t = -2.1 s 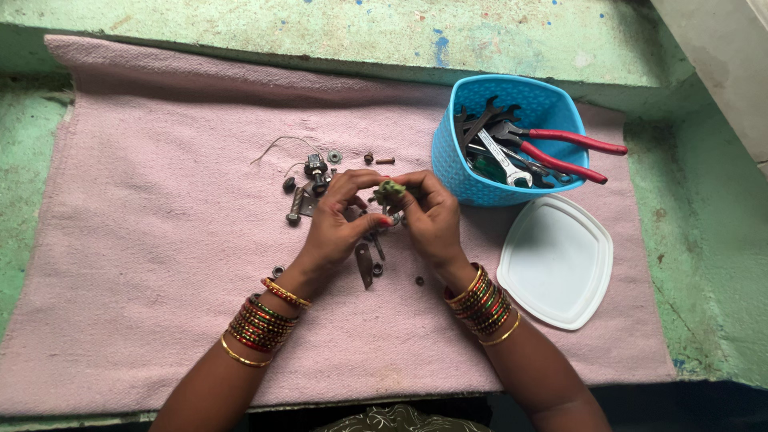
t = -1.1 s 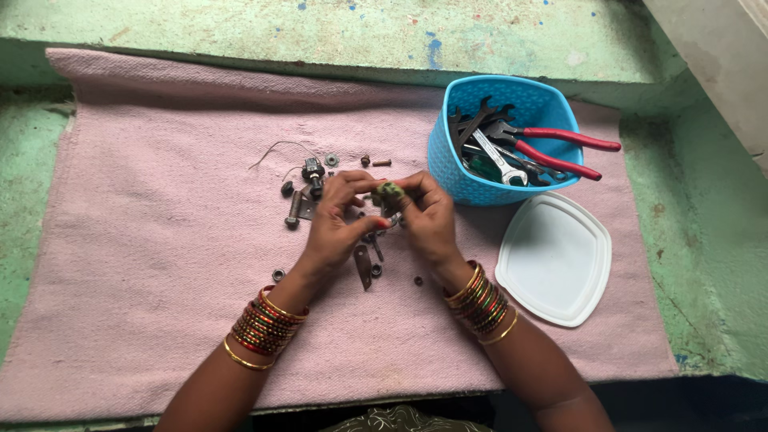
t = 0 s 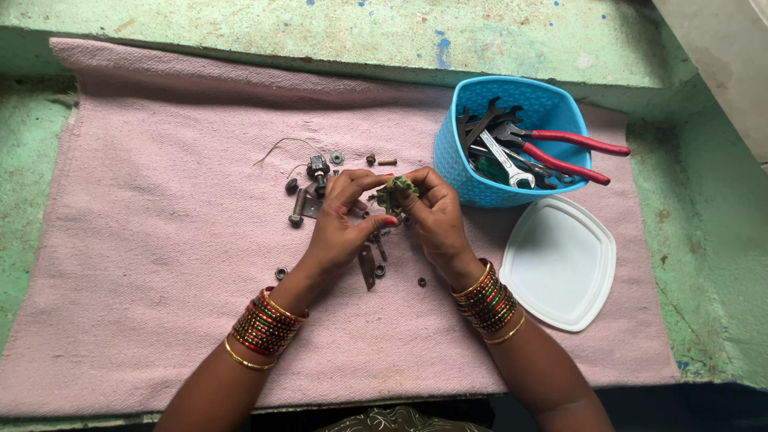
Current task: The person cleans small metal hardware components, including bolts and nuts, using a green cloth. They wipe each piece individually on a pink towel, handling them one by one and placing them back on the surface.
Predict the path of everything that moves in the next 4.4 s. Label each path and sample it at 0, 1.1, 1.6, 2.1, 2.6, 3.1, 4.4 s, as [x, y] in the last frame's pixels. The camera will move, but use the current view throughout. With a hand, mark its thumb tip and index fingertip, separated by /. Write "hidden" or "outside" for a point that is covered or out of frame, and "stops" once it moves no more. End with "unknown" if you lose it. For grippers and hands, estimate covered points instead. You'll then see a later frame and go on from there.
right hand: [402, 190]/[398, 184] [401, 192]/[402, 187] [397, 193]/[396, 188] [399, 192]/[397, 188] [390, 193]/[387, 187] [388, 194]/[387, 191] [389, 197]/[387, 194]

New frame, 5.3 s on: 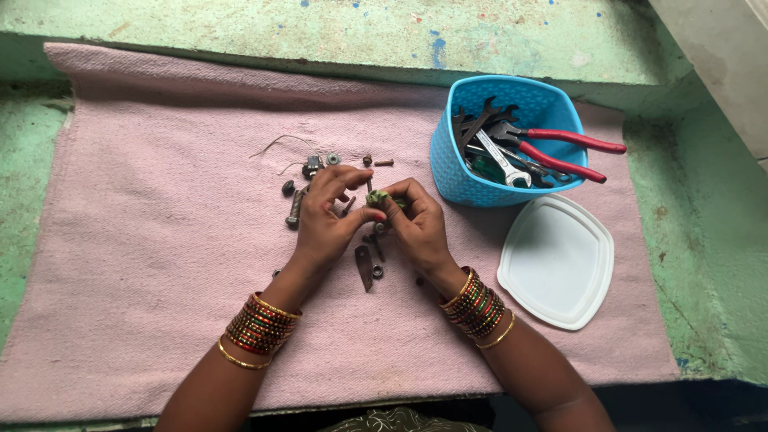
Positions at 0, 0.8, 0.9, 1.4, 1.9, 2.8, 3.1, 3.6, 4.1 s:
small green cloth: [380, 199] [379, 203] [378, 203] [388, 196] [367, 209] [377, 196] [392, 189] [385, 190] [380, 195]
long thin metal bolt: [370, 192] [368, 194] [369, 195] [382, 198] [376, 193] [366, 185] [382, 201] [378, 200] [373, 191]
left hand: [386, 218]/[374, 179] [386, 218]/[370, 180] [386, 219]/[371, 179] [390, 222]/[383, 178] [375, 226]/[374, 189] [382, 203]/[373, 163] [393, 221]/[389, 173] [391, 218]/[389, 171] [387, 218]/[386, 170]
right hand: [383, 201]/[380, 198] [381, 206]/[380, 204] [382, 203]/[381, 202] [395, 191]/[385, 189] [378, 211]/[382, 201] [385, 204]/[380, 193] [393, 190]/[391, 181] [389, 194]/[388, 189] [385, 198]/[382, 192]

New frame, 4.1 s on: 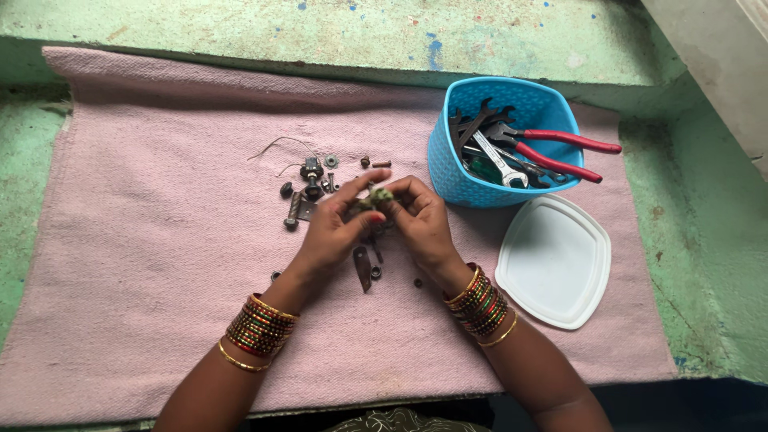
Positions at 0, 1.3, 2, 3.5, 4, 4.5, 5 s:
left hand: [386, 219]/[385, 172] [378, 215]/[376, 168] [370, 203]/[362, 178] [372, 206]/[376, 203] [369, 204]/[371, 204] [365, 197]/[371, 203] [378, 207]/[374, 202]
right hand: [384, 200]/[381, 194] [380, 205]/[378, 199] [384, 198]/[381, 191] [385, 196]/[383, 182] [386, 196]/[384, 182] [381, 200]/[378, 188] [390, 192]/[391, 179]

